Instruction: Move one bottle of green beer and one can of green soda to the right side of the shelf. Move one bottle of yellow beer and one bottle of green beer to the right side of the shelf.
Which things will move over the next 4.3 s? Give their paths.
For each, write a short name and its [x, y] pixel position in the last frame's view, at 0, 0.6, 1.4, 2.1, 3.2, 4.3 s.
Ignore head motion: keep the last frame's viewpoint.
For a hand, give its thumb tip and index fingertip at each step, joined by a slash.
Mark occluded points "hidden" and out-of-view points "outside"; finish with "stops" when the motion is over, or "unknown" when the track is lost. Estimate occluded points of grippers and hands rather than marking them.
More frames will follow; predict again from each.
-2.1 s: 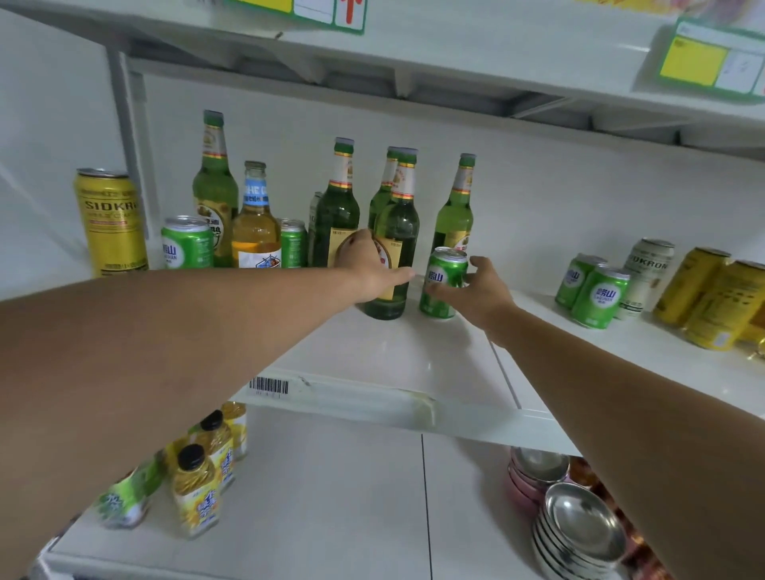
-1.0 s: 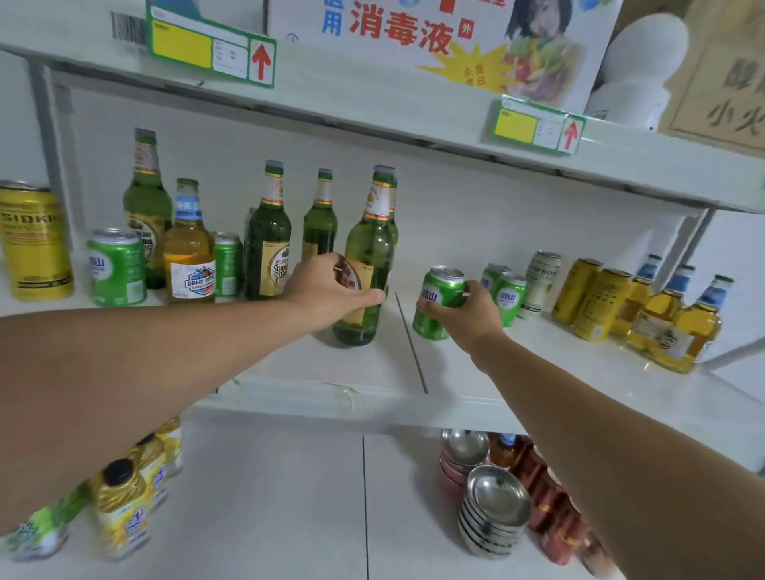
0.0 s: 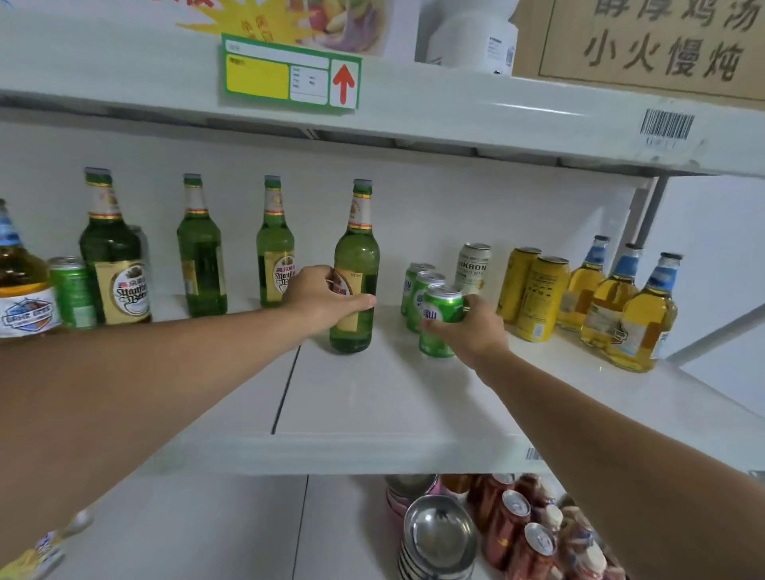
green beer bottle: [355, 273] [355, 265] [361, 258] stops
left hand: [379, 300]/[352, 295] [374, 289]/[352, 286] [377, 289]/[355, 279] [322, 341]/[292, 335] outside [45, 292]/outside
right hand: [422, 322]/[451, 307] [416, 322]/[444, 304] [415, 327]/[436, 314] [406, 354]/[411, 348] [6, 472]/[44, 434] [83, 287]/[153, 265]

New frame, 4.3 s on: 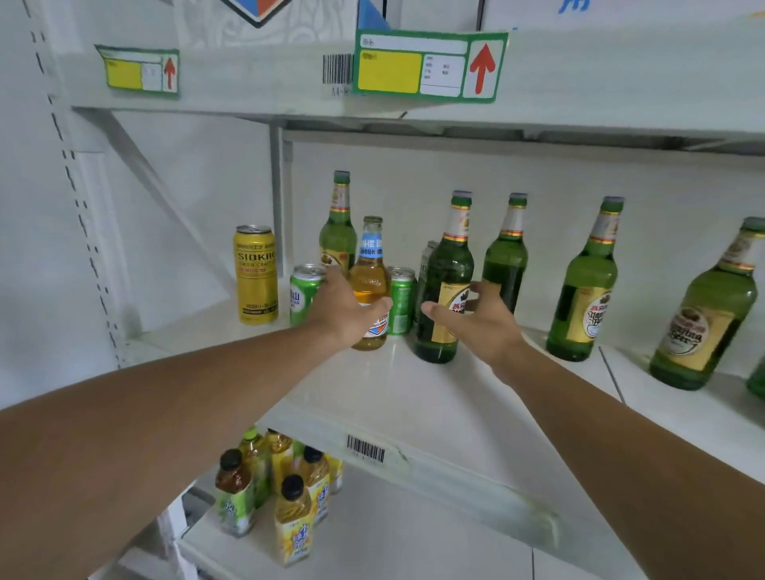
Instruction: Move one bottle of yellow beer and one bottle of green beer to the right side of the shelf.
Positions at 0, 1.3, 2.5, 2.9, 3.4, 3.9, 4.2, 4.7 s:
yellow beer bottle with blue neck label: [369, 287] [531, 320] [619, 312] [620, 320] [732, 374] outside outside outside
green beer bottle: [446, 285] [699, 350] [738, 331] [735, 330] [723, 339] stops
left hand: [393, 302]/[356, 280] [569, 353]/[539, 328] [659, 335]/[631, 314] [660, 346]/[633, 325] outside/[756, 376] outside outside outside
right hand: [427, 304]/[467, 285] [662, 373]/[702, 363] [704, 346]/[748, 346] [706, 359]/[746, 355] outside outside outside unknown

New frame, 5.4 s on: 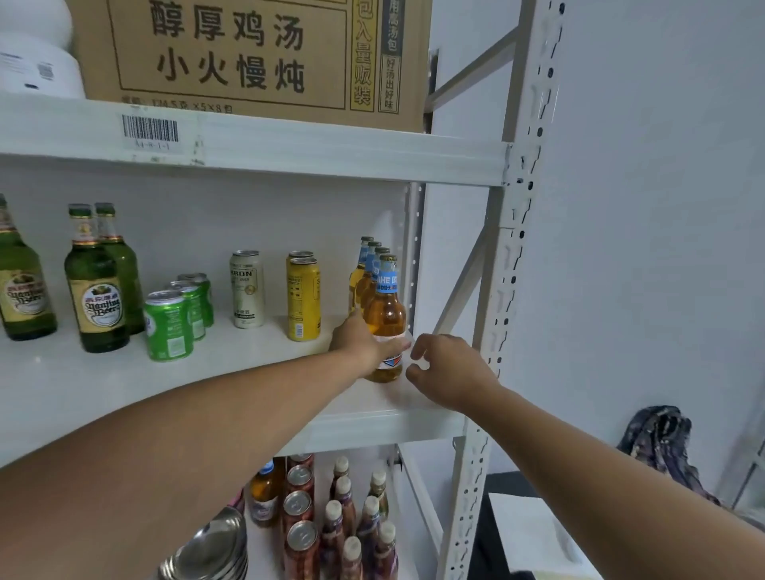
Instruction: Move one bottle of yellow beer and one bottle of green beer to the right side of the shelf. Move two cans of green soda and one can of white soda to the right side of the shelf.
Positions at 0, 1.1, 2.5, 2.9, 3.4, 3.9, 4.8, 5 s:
green soda can: outside outside outside outside outside outside [86, 359] [105, 356]
tall white can: outside outside outside outside outside outside [182, 350] [213, 340]
left hand: [412, 340]/[377, 320] outside outside outside outside outside [111, 357]/[106, 343] [131, 355]/[124, 340]
right hand: [406, 364]/[414, 352] outside outside outside outside outside [161, 361]/[212, 332] [191, 350]/[239, 322]

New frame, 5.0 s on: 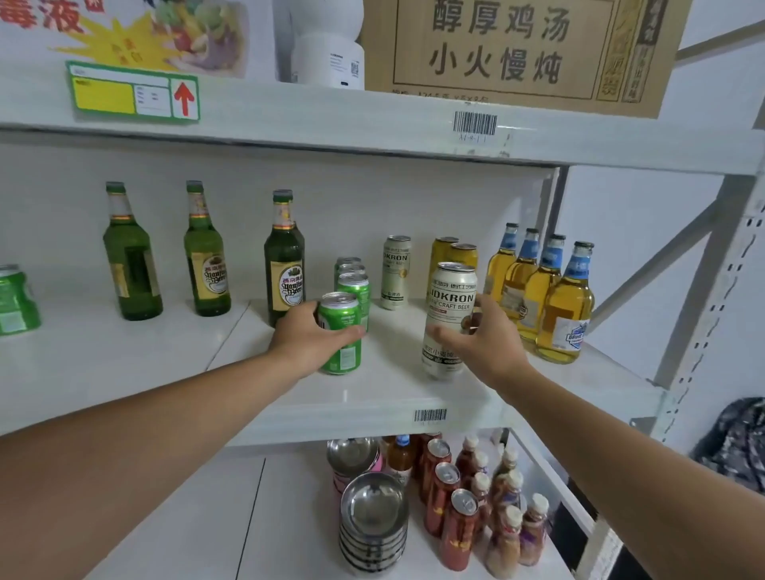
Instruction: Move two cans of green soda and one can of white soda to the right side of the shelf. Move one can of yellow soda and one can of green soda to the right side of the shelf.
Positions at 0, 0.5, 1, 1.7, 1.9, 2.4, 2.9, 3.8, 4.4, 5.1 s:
green soda can: [339, 332] [354, 323] [354, 321] stops
tall white can: [448, 321] [456, 292] [443, 293] [413, 283] [410, 281] [405, 281] stops
left hand: [365, 332]/[349, 319] [375, 321]/[355, 305] [382, 319]/[355, 305] [374, 346]/[353, 313] [342, 358]/[306, 309] [307, 347]/[296, 313] [308, 341]/[295, 319] [28, 579]/[27, 512] outside outside
right hand: [429, 328]/[456, 304] [439, 302]/[456, 277] [426, 300]/[444, 281] [400, 294]/[416, 276] [396, 293]/[415, 276] [392, 292]/[414, 282] [416, 336]/[416, 321] [269, 444]/[259, 406] outside outside

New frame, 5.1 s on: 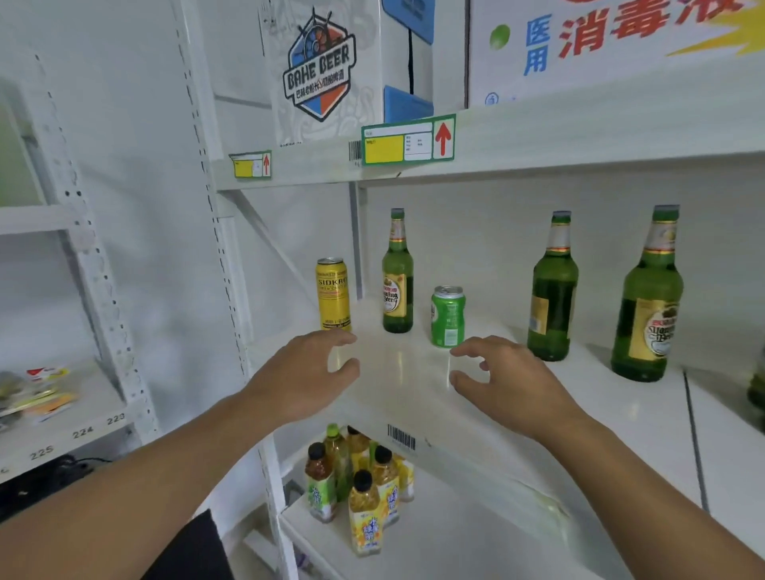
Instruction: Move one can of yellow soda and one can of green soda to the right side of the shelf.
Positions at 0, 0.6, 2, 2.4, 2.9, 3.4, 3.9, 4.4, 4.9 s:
tall yellow can: [333, 295] [333, 295] [447, 344] [602, 425] outside outside outside hidden hidden
green soda can: [448, 316] [448, 316] [635, 383] outside outside outside outside stops
left hand: [357, 354]/[357, 328] [345, 311]/[306, 285] [484, 359]/[458, 336] [669, 458]/[616, 399] outside outside outside unknown
right hand: [451, 370]/[451, 347] [431, 319]/[479, 298] [602, 376]/[644, 357] outside outside outside unknown

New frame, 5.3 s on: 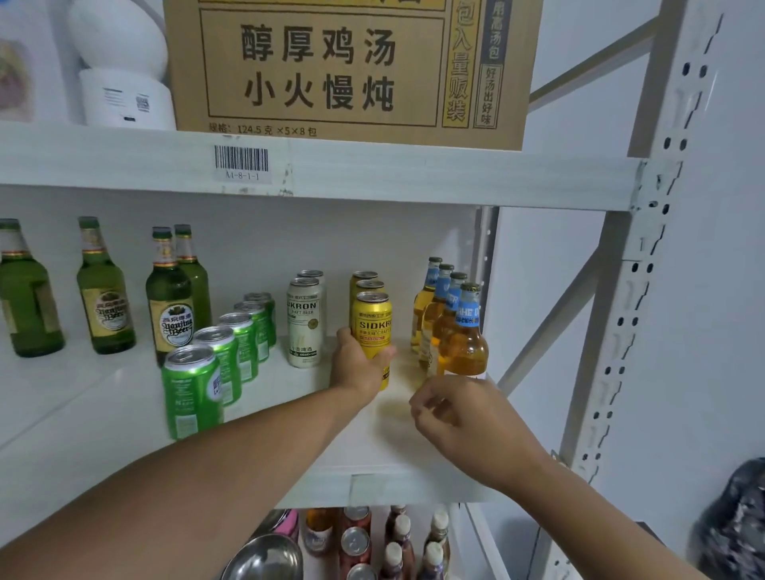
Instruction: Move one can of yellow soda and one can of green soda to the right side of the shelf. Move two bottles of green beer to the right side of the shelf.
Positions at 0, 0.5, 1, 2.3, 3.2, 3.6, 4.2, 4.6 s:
green beer bottle: [26, 294] [26, 294] [26, 294] [26, 294] [26, 294] [26, 294] [20, 294] outside
left hand: [392, 347]/[362, 336] [391, 347]/[359, 334] [340, 400]/[325, 373] outside outside outside outside outside
right hand: [420, 409]/[414, 416] [421, 417]/[417, 422] [383, 419]/[378, 401] outside outside outside/[44, 307] outside/[33, 300] outside

